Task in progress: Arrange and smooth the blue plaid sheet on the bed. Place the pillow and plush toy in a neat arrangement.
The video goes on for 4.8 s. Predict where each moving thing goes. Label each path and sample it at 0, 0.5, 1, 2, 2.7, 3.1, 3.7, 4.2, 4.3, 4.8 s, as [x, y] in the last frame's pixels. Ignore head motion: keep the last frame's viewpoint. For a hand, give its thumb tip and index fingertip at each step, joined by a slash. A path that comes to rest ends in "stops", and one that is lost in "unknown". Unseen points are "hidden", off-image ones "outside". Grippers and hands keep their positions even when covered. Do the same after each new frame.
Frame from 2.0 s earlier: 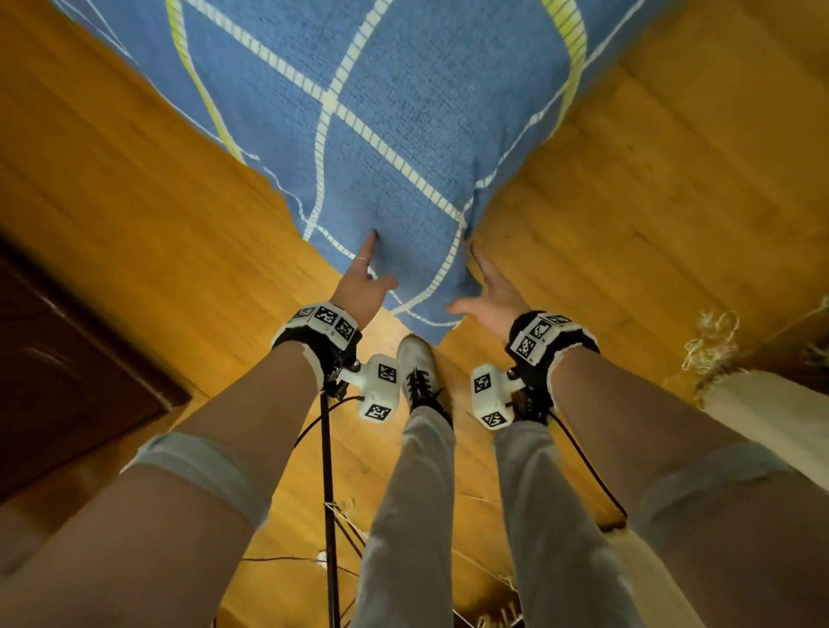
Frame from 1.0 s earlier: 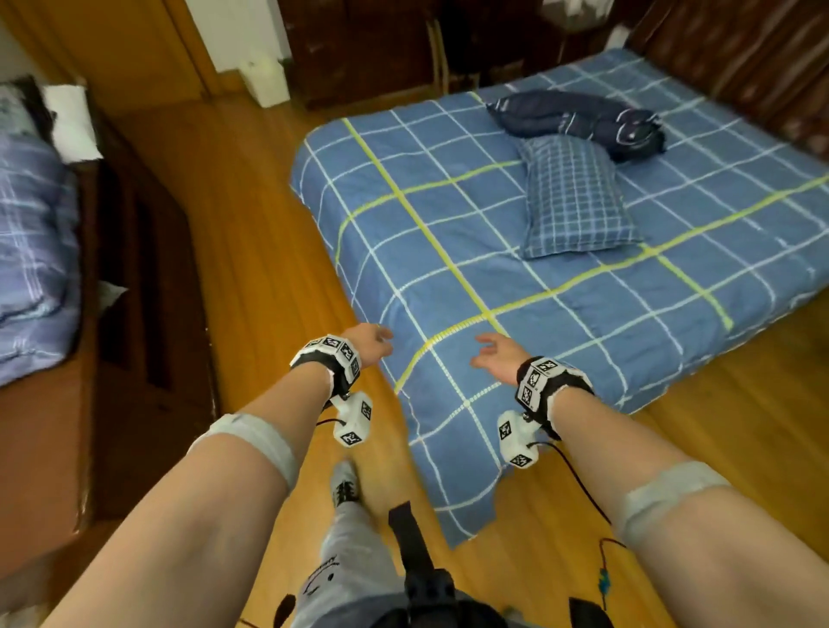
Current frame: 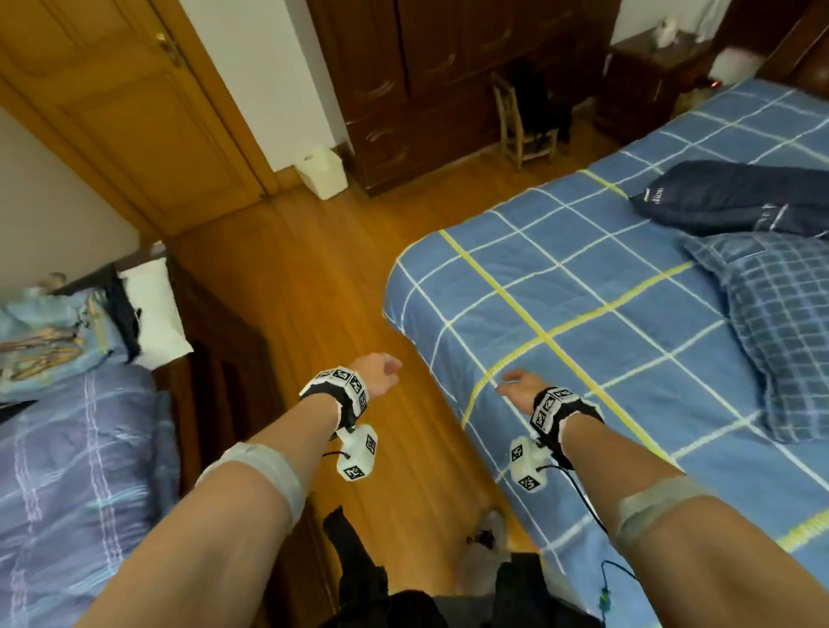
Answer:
blue plaid bed sheet: [648, 324] [648, 324] [648, 324] [648, 324] [448, 267] [444, 278] [667, 309] stops
left hand: [395, 378]/[400, 363] [383, 237]/[390, 236] [408, 177]/[419, 179] [402, 239]/[413, 236] [417, 255]/[416, 255] [400, 263]/[399, 266] [402, 238]/[411, 239] [438, 98]/[449, 103] [447, 72]/[456, 77] [502, 35]/[510, 37]
right hand: [495, 390]/[503, 379] [454, 272]/[469, 267] [435, 230]/[456, 233] [390, 270]/[390, 286] [402, 279]/[404, 281] [396, 279]/[397, 287] [391, 259]/[392, 282] [431, 121]/[442, 132] [439, 98]/[449, 108] [503, 69]/[513, 77]

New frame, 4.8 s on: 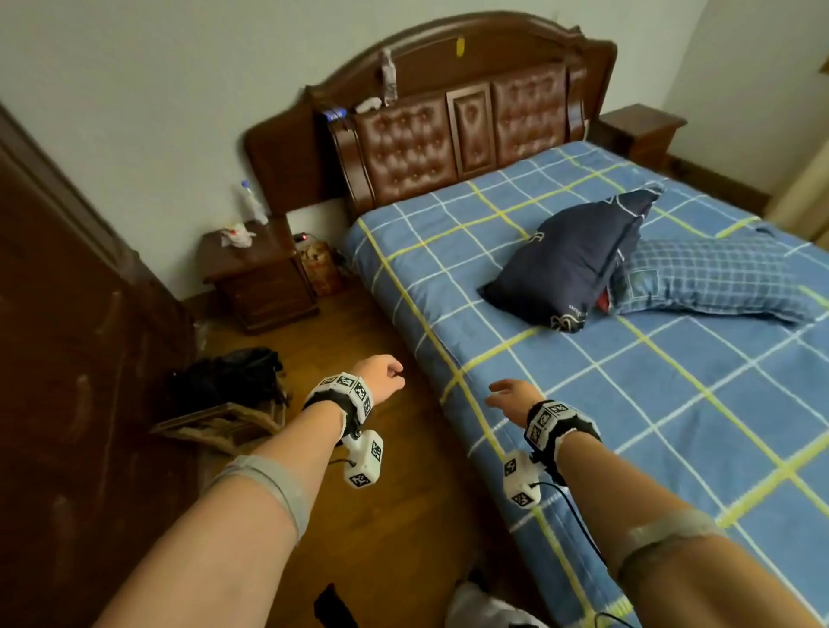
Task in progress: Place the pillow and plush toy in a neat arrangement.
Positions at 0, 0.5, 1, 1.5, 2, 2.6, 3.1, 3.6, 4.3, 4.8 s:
navy pillow with leaf design: [573, 259] [573, 259] [573, 259] [573, 259] [576, 257] [547, 207] [441, 168] [432, 189] [439, 172] [431, 173]
left hand: [404, 380]/[401, 369] [403, 280]/[403, 274] [472, 212]/[478, 211] [501, 212]/[503, 213] [531, 254]/[509, 256] [511, 185]/[510, 186] [420, 141]/[421, 136] [399, 169]/[396, 164] [393, 149]/[393, 148] [406, 151]/[403, 139]
right hand: [485, 402]/[489, 391] [469, 292]/[477, 285] [522, 255]/[537, 260] [546, 243]/[570, 252] [544, 279]/[575, 297] [528, 223]/[527, 227] [417, 177]/[423, 177] [408, 180]/[418, 191] [406, 158]/[417, 169] [418, 159]/[434, 167]

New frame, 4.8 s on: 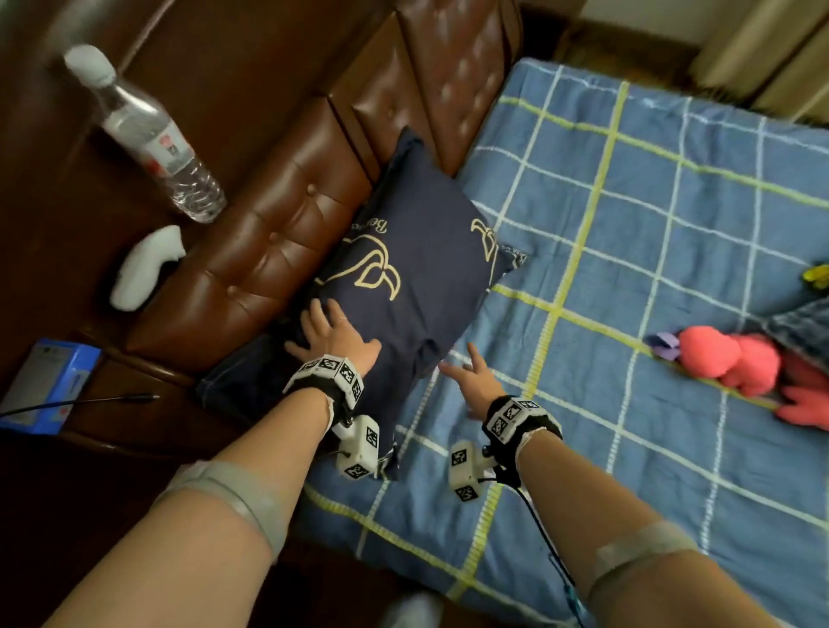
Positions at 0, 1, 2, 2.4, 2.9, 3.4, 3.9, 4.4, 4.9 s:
navy pillow with leaf design: [395, 291] [373, 291] stops
blue checked pillow: [803, 330] [803, 330] outside [766, 230] [513, 151] [504, 155] stops
left hand: [377, 343]/[332, 302] outside outside outside [568, 158]/[544, 122] outside unknown
right hand: [441, 364]/[470, 343] outside outside outside [635, 244]/[668, 233] outside unknown

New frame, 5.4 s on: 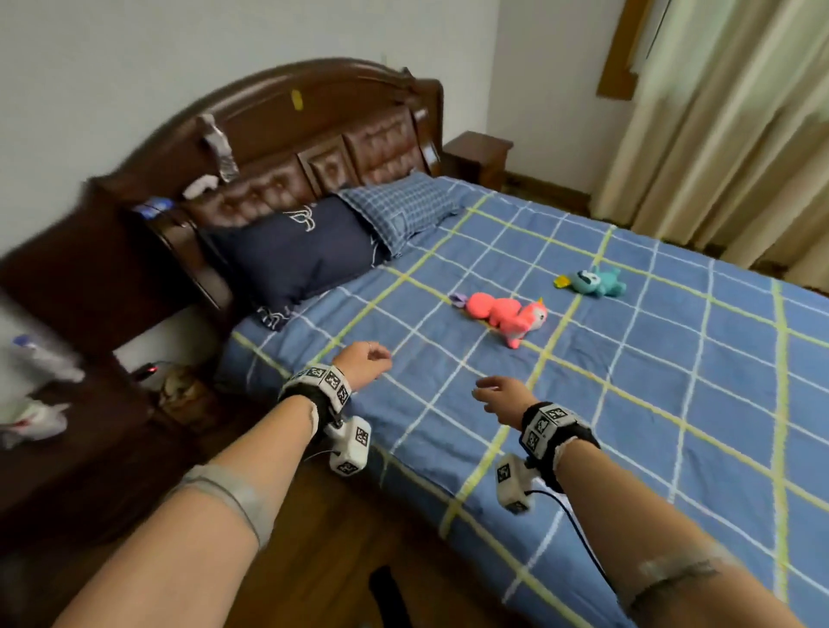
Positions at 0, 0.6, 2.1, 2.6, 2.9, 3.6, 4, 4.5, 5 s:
navy pillow with leaf design: [298, 253] [298, 253] [358, 305] [361, 313] [352, 307] stops
left hand: [388, 367]/[389, 364] [243, 235]/[243, 232] [326, 287]/[320, 296] [339, 261]/[333, 285] [349, 256]/[355, 283] [330, 253]/[337, 271] [330, 298]/[339, 318] [319, 302]/[330, 325] [323, 306]/[329, 339]
right hand: [472, 391]/[475, 387] [306, 260]/[314, 268] [357, 311]/[362, 314] [351, 257]/[387, 272] [346, 271]/[348, 276] [364, 263]/[378, 271] [352, 294]/[360, 311] [359, 313]/[364, 333] [370, 331]/[379, 350]

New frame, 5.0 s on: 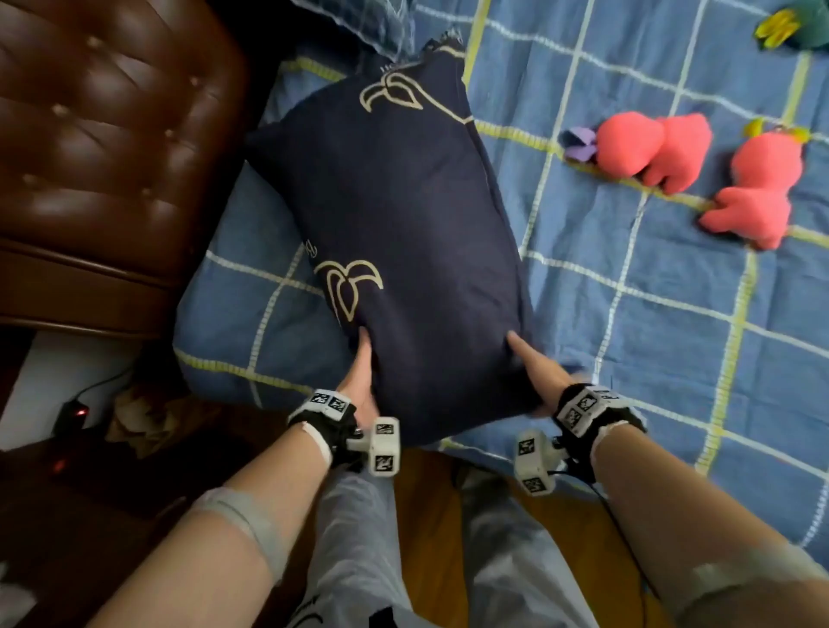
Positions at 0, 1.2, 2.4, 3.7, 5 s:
navy pillow with leaf design: [408, 246] [384, 195] [379, 223] [205, 127] [205, 127]
left hand: [383, 318]/[406, 352] [295, 63]/[328, 129] [361, 259]/[359, 285] [595, 125]/[563, 109] [718, 9]/[654, 6]
right hand: [499, 328]/[508, 340] [423, 79]/[426, 125] [406, 287]/[406, 290] [653, 192]/[691, 190] [758, 49]/[772, 66]

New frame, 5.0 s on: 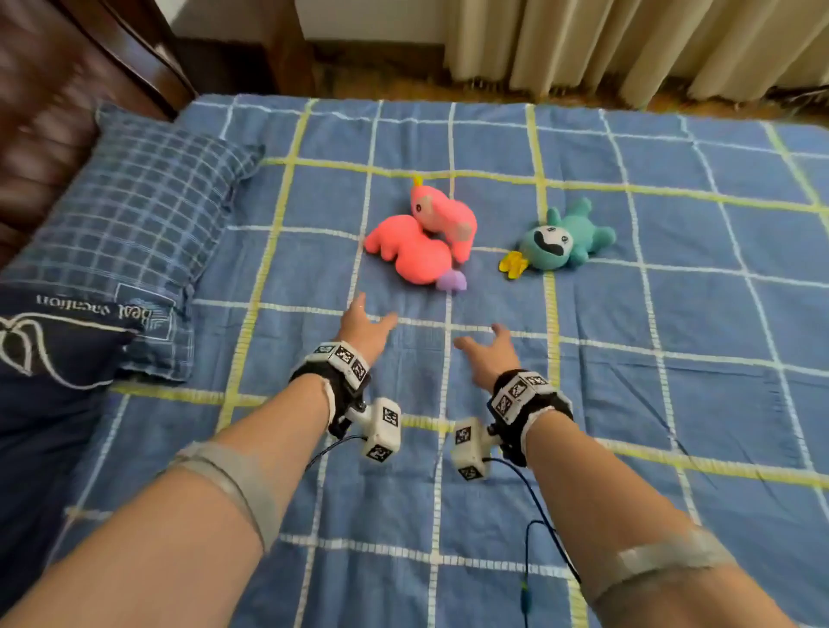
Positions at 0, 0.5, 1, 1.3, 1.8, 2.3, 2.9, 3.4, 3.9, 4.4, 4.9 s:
left hand: [400, 312]/[365, 299] [348, 485]/[335, 525] unknown
right hand: [451, 334]/[491, 323] [477, 605]/[488, 565] unknown

